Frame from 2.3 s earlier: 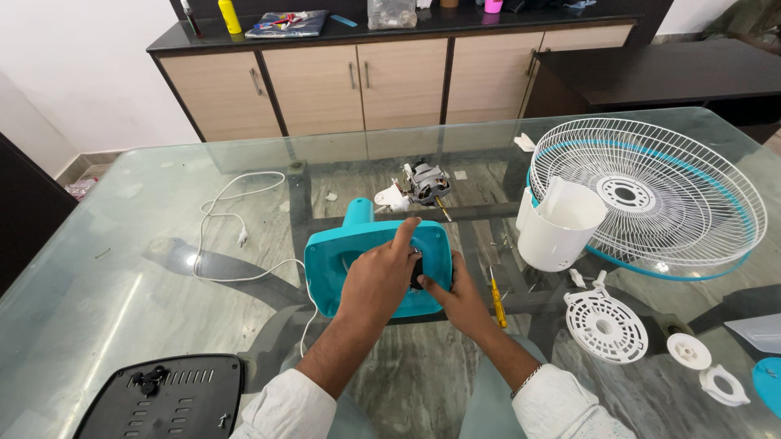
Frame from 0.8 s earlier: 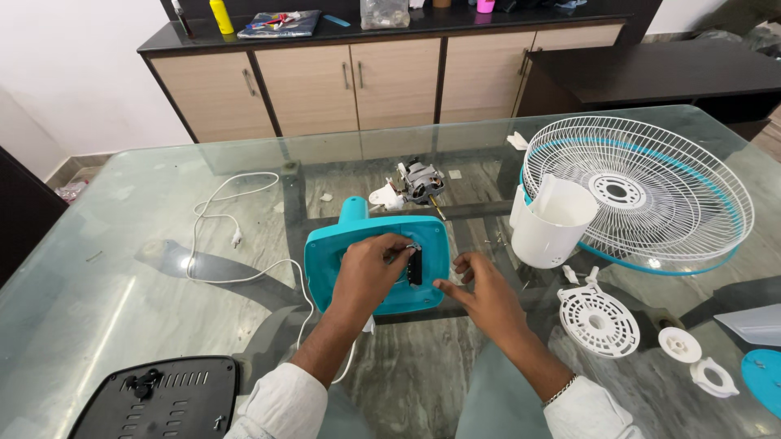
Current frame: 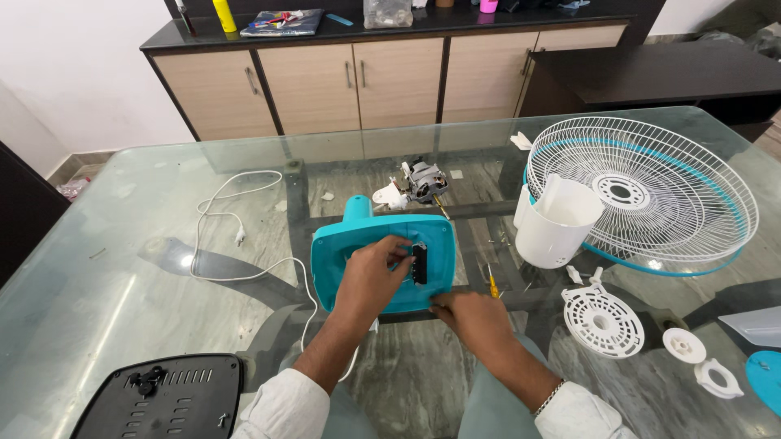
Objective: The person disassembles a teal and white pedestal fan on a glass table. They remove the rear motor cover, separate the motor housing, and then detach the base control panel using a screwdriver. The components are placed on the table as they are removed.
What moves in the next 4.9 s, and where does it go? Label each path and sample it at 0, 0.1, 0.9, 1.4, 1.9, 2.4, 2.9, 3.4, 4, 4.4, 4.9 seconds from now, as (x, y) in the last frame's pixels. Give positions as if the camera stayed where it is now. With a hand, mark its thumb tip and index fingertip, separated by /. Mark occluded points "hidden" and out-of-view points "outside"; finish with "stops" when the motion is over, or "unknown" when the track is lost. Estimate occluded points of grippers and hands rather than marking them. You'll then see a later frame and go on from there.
small metal screw: hidden hidden hidden hidden (431, 260) (421, 249) stops
right hand: (433, 312)/(436, 305) (435, 312)/(437, 304) (429, 315)/(430, 307) (431, 312)/(433, 299) (438, 266)/(438, 256) (424, 256)/(437, 246) (422, 254)/(437, 244) (422, 253)/(439, 246) (423, 253)/(440, 248) (423, 252)/(425, 240) (425, 256)/(423, 242)

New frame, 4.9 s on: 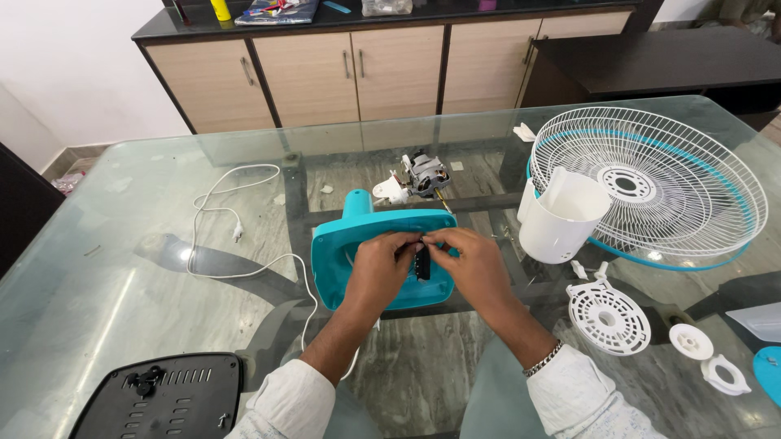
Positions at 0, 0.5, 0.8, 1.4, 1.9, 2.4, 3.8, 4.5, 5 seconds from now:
yellow screwdriver: hidden hidden hidden hidden hidden hidden (469, 264) (453, 257) (398, 326)
left hand: (417, 246)/(419, 235) (418, 246)/(419, 233) (417, 246)/(419, 234) (418, 246)/(420, 233) (424, 252)/(428, 233) (428, 246)/(432, 235) stops
right hand: (429, 248)/(428, 235) (430, 256)/(431, 248) (431, 255)/(430, 245) (432, 254)/(430, 246) (433, 258)/(432, 245) (443, 261)/(447, 243) (464, 275)/(470, 258) (449, 279)/(449, 265) (438, 278)/(433, 260)

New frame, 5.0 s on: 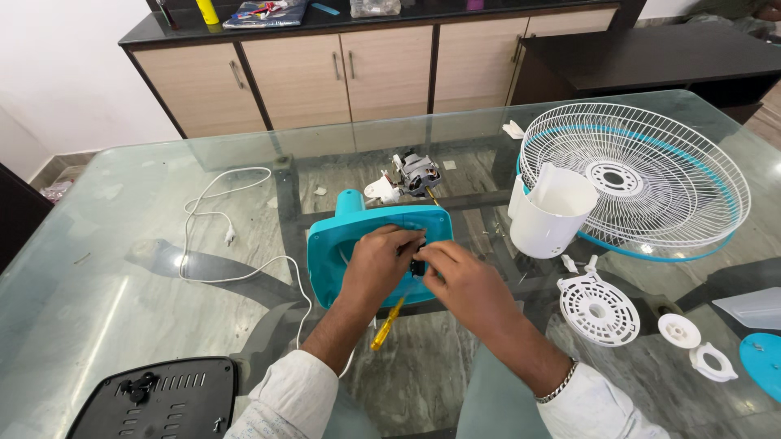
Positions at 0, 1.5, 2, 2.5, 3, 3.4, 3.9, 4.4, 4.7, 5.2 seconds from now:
yellow screwdriver: (388, 323) (443, 262) (440, 263) (438, 262) (432, 267) (430, 252) stops
right hand: (427, 274)/(421, 257) (439, 278)/(449, 261) (437, 280)/(445, 264) (426, 272)/(438, 260) (424, 282)/(421, 259) (426, 286)/(427, 264) (436, 287)/(435, 267) (441, 281)/(436, 267) (434, 286)/(439, 270) (440, 288)/(433, 268)

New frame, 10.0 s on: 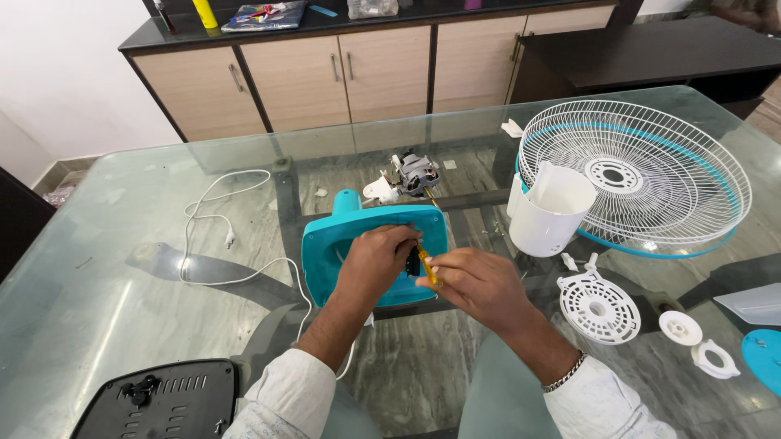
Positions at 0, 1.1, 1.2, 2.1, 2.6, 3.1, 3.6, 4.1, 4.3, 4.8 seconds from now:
right hand: (423, 287)/(440, 273) (420, 291)/(425, 275) (422, 286)/(428, 269) (427, 290)/(449, 275) (432, 288)/(430, 266) (437, 284)/(427, 271) (425, 284)/(436, 264) (439, 284)/(423, 272) (435, 282)/(433, 270) (418, 285)/(434, 272)

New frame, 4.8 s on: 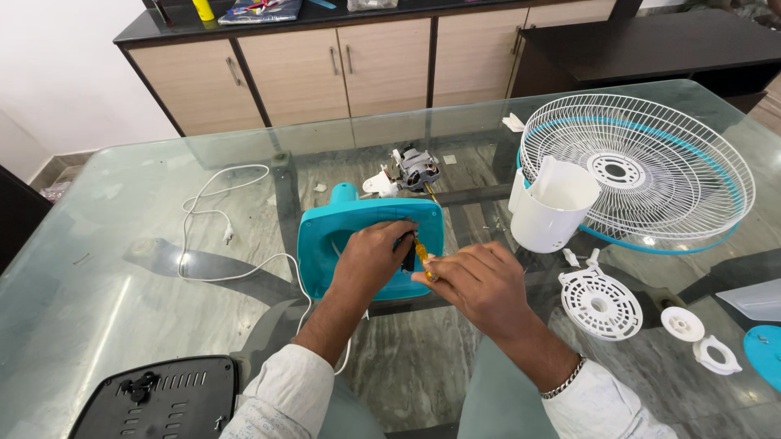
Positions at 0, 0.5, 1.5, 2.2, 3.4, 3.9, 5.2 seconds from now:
left hand: (413, 236)/(413, 226) (409, 239)/(412, 231) (409, 238)/(412, 231) (407, 238)/(411, 229) (409, 236)/(412, 229) (412, 236)/(408, 224) (379, 217)/(375, 200)
right hand: (417, 282)/(433, 268) (423, 285)/(416, 266) (430, 278)/(413, 267) (419, 283)/(421, 269) (413, 281)/(432, 274) (416, 283)/(425, 268) (430, 267)/(425, 236)

